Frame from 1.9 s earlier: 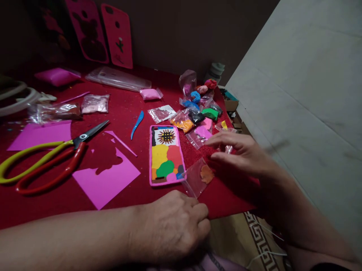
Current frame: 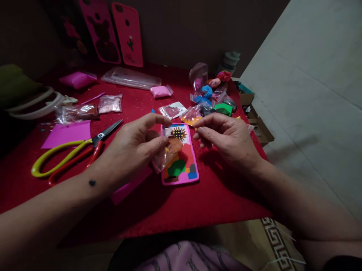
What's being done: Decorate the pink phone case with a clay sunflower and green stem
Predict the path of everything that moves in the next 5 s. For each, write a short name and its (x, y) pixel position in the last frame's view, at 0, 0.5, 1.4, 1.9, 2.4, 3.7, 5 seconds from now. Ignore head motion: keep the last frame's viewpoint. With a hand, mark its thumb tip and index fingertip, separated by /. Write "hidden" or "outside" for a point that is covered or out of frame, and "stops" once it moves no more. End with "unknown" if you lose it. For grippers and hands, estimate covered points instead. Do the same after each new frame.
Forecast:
small clear bag of brown clay: (167, 154) (168, 157) (168, 160) (167, 159) (168, 158) (166, 159) (196, 187)
left hand: (174, 139)/(174, 131) (171, 143)/(175, 146) (175, 145)/(178, 146) (176, 142)/(178, 143) (177, 141)/(180, 144) (175, 142)/(180, 143) (196, 192)/(192, 203)
right hand: (196, 130)/(194, 129) (195, 135)/(191, 134) (192, 132)/(194, 135) (192, 132)/(193, 136) (191, 132)/(193, 136) (191, 131)/(196, 141) (204, 191)/(215, 193)

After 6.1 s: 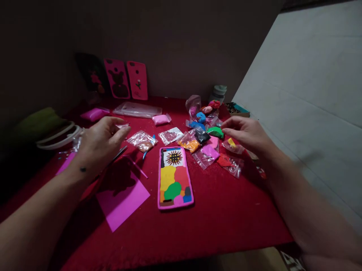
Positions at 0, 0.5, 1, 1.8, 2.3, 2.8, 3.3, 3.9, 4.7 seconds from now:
small clear bag of green clay: (215, 132) (215, 132) (213, 130) (220, 124) (206, 134) (177, 175) (173, 207) (203, 260) (222, 258)
right hand: (219, 131)/(219, 132) (213, 134)/(211, 129) (210, 134)/(209, 130) (221, 128)/(219, 121) (207, 141)/(202, 122) (192, 176)/(170, 163) (195, 205)/(167, 182) (211, 250)/(194, 218) (212, 238)/(205, 204)

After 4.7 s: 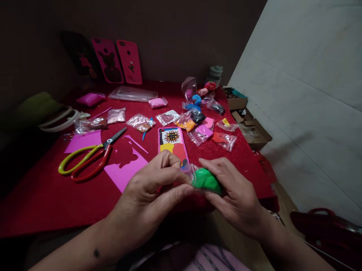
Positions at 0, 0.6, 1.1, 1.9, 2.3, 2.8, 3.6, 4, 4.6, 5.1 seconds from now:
small clear bag of green clay: (204, 179) (199, 184) (196, 189) (197, 186) (199, 185) (200, 182) (223, 167) (215, 172) stops
small piece of green clay: hidden (174, 164) (169, 169) (171, 167) (174, 172) (179, 179) hidden hidden hidden hidden
left hand: (192, 185)/(191, 197) (187, 182)/(199, 178) (190, 188)/(199, 188) (189, 187)/(197, 181) (189, 187)/(193, 191) (181, 173)/(178, 181) (189, 165)/(182, 167) (200, 179)/(205, 167) (196, 179)/(205, 174) (204, 185)/(211, 181)
right hand: (203, 187)/(197, 162) (198, 190)/(194, 163) (193, 198)/(187, 170) (197, 195)/(190, 169) (199, 195)/(191, 169) (199, 191)/(195, 165) (216, 177)/(217, 155) (209, 181)/(209, 160) (209, 180)/(207, 159) (209, 181)/(207, 162)

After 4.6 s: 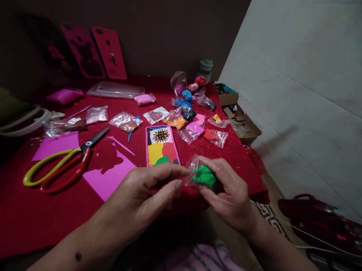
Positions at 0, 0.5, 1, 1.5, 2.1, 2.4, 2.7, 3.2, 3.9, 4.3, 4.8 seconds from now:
small clear bag of green clay: (202, 175) (202, 178) (206, 177) (204, 191) (205, 196) (218, 170) (211, 165) stops
small piece of green clay: hidden hidden (182, 185) hidden hidden hidden (173, 173) (166, 128) (170, 125) (165, 136) hidden
left hand: (185, 183)/(195, 176) (194, 189)/(202, 183) (196, 187)/(193, 168) (194, 194)/(192, 205) (193, 190)/(187, 209) (193, 183)/(189, 190) (178, 170)/(184, 167) (168, 138)/(172, 145) (158, 127)/(161, 122) (167, 140)/(167, 132) (166, 139)/(166, 127)
right hand: (200, 181)/(197, 160) (200, 183)/(197, 163) (202, 181)/(206, 159) (204, 190)/(201, 182) (204, 184)/(201, 193) (207, 153)/(208, 159) (206, 138)/(202, 134) (162, 128)/(163, 148) (168, 124)/(167, 131) (161, 134)/(167, 141) (162, 133)/(165, 141)

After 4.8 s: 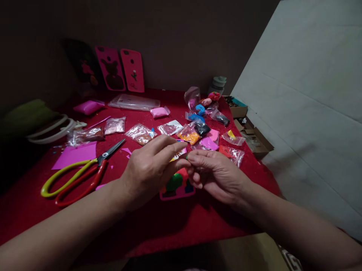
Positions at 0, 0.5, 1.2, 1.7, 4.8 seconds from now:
thin pink paper strip: (128, 151) (128, 151) (128, 151) (128, 151) (141, 152)
left hand: (187, 160)/(186, 146) (196, 190)/(203, 183) outside/(211, 263) outside/(210, 258) (121, 161)/(143, 159)
right hand: (185, 155)/(186, 161) (202, 137)/(203, 147) (194, 140)/(193, 141) (196, 141)/(194, 136) (202, 148)/(200, 146)

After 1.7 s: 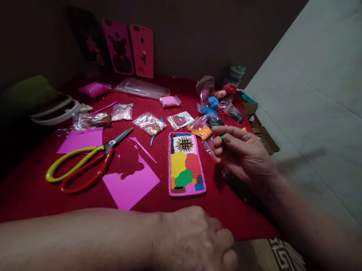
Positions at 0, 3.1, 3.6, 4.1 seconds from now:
thin pink paper strip: (144, 150) (154, 140) (186, 149) (190, 149)
left hand: outside/(220, 259) (130, 150)/(153, 150) (166, 188)/(188, 158) (168, 174)/(189, 162)
right hand: (220, 136)/(217, 130) (221, 144)/(219, 142) (219, 145)/(216, 143) (213, 147)/(211, 146)

